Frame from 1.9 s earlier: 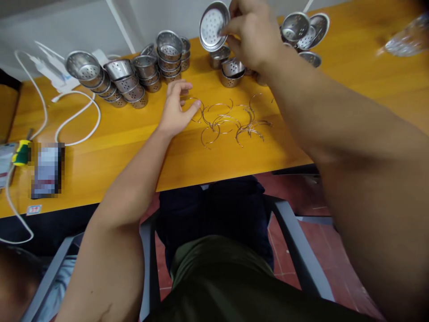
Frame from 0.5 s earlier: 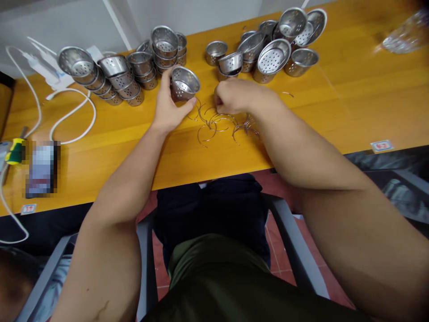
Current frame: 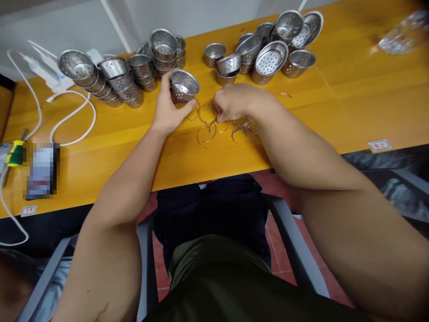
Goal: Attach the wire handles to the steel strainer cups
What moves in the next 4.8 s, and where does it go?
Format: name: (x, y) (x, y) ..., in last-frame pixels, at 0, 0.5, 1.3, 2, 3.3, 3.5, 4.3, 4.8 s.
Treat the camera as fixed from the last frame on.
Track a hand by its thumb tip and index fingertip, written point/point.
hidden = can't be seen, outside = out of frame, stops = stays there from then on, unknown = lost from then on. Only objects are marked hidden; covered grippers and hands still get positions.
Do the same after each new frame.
perforated steel strainer cup: (184, 87) (186, 87) (192, 89) (189, 90) (193, 91) (193, 90) (196, 90) (199, 95)
curved wire handle: (217, 115) (216, 86) (216, 66) (210, 73) (213, 66) (213, 66) (210, 69) (207, 82)
left hand: (198, 102)/(184, 68) (201, 103)/(184, 66) (200, 106)/(187, 75) (203, 110)/(189, 80) (194, 115)/(189, 81) (197, 117)/(188, 80) (201, 112)/(197, 83) (207, 119)/(197, 86)
right hand: (219, 120)/(221, 114) (203, 94)/(212, 93) (215, 66)/(214, 71) (201, 76)/(209, 73) (206, 68)/(215, 69) (206, 67)/(214, 69) (200, 71)/(211, 73) (197, 91)/(207, 85)

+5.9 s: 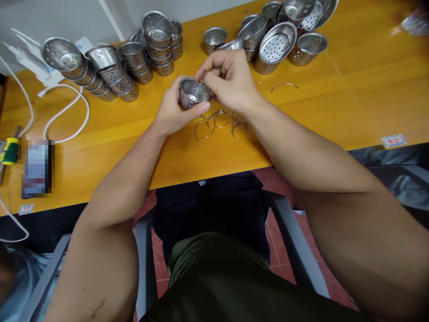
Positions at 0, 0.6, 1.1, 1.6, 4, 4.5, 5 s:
perforated steel strainer cup: (194, 93) (188, 91) (187, 90) (181, 83) outside stops
perforated steel strainer cup: (214, 39) (214, 39) (214, 39) (214, 39) (210, 40) (191, 21) (179, 84)
curved wire handle: (198, 84) (196, 93) (194, 93) (184, 88) hidden hidden hidden
left hand: (206, 109)/(197, 88) (206, 109)/(192, 86) (203, 109)/(192, 81) (200, 98)/(184, 73) (196, 91)/(186, 74) (190, 79)/(176, 64) (205, 58)/(200, 59)
right hand: (188, 81)/(198, 83) (191, 102)/(200, 93) (189, 101)/(199, 93) (193, 94)/(193, 79) (209, 46)/(219, 50) (204, 48)/(192, 50) (210, 70)/(209, 75)

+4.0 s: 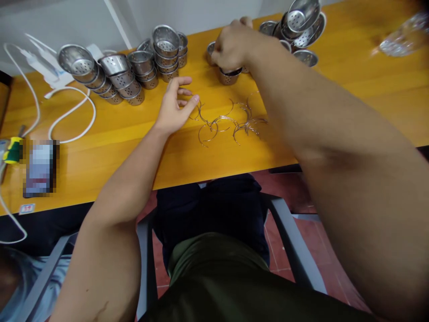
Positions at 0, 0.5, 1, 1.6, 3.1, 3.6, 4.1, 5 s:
perforated steel strainer cup: (213, 52) (197, 35) (185, 90) (177, 85) (185, 90) (192, 89) (191, 88) (188, 85)
curved wire handle: hidden hidden hidden (206, 113) (216, 84) (215, 82) (214, 76) (212, 78)
left hand: (200, 97)/(191, 82) (196, 86)/(182, 72) (211, 68)/(206, 68) (187, 82)/(174, 73) (194, 87)/(191, 87) (209, 103)/(198, 85) unknown
right hand: (212, 57)/(221, 61) (208, 59)/(197, 60) (214, 78)/(213, 83) (205, 111)/(207, 111) (204, 77)/(215, 75) (211, 86)/(211, 77) (208, 78)/(217, 70) (208, 77)/(211, 78)

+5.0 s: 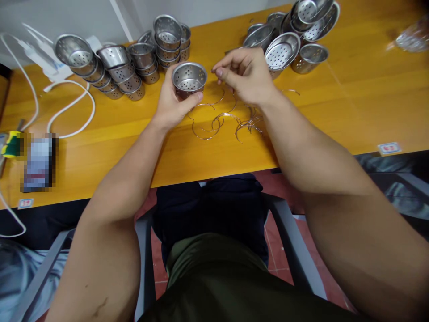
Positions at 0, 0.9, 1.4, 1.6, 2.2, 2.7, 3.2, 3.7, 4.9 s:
perforated steel strainer cup: (189, 80) (202, 94) (197, 92) (194, 91) (197, 92) (193, 85) (189, 83) hidden (295, 14)
curved wire handle: (215, 72) (208, 85) (207, 88) (205, 91) (202, 95) (200, 90) (194, 93) hidden hidden
left hand: (201, 103)/(187, 65) (213, 122)/(203, 81) (212, 106)/(200, 86) (207, 105)/(199, 86) (210, 108)/(199, 84) (209, 101)/(195, 73) (207, 99)/(196, 64) (202, 98)/(190, 61) (201, 98)/(192, 73)
right hand: (210, 71)/(213, 72) (197, 85)/(212, 79) (202, 82)/(209, 87) (205, 92)/(211, 89) (196, 97)/(208, 92) (201, 87)/(204, 79) (197, 104)/(199, 93) unknown

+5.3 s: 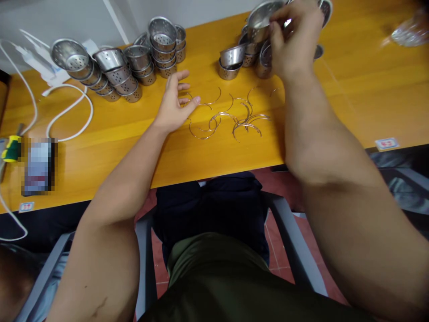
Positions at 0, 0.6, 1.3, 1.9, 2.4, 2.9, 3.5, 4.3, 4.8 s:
perforated steel strainer cup: (263, 21) (255, 29) (260, 26) stops
perforated steel strainer cup: (162, 33) (162, 33) (161, 34) (165, 51) (200, 65) (196, 81) stops
perforated steel strainer cup: hidden hidden hidden (167, 72) (173, 80) (175, 80) (172, 79) (175, 80) (178, 77)
perforated steel strainer cup: (231, 56) (231, 56) (231, 56) (231, 56) (231, 56) (231, 56) (235, 46) (237, 43) (237, 43)
curved wire handle: hidden hidden hidden hidden hidden hidden hidden (214, 115) (215, 91)
left hand: (197, 100)/(188, 76) (199, 100)/(190, 77) (188, 93)/(177, 69) unknown
right hand: (274, 34)/(268, 24) (263, 40)/(263, 24) (169, 64)/(166, 49) (182, 80)/(180, 67) (200, 86)/(207, 80) (192, 96)/(197, 93) (213, 69)/(215, 70) (217, 123)/(220, 114) (215, 93)/(210, 88)

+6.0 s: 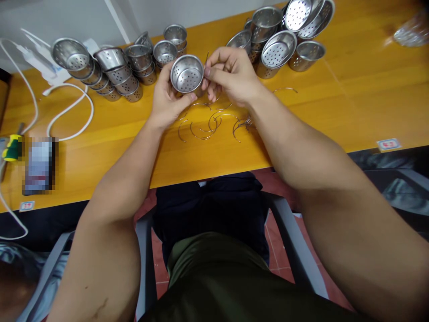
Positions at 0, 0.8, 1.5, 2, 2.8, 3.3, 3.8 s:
perforated steel strainer cup: (183, 75) (185, 76) (187, 75) (190, 77) (187, 80) (194, 87) (195, 88)
curved wire handle: (206, 64) (204, 65) (207, 64) (208, 57) (206, 56) (199, 72) (200, 77)
right hand: (200, 78)/(207, 72) (202, 75)/(205, 74) (199, 75)/(209, 72) (201, 65)/(211, 65) (199, 66)/(209, 66) (192, 77)/(206, 79) (189, 81)/(198, 76)

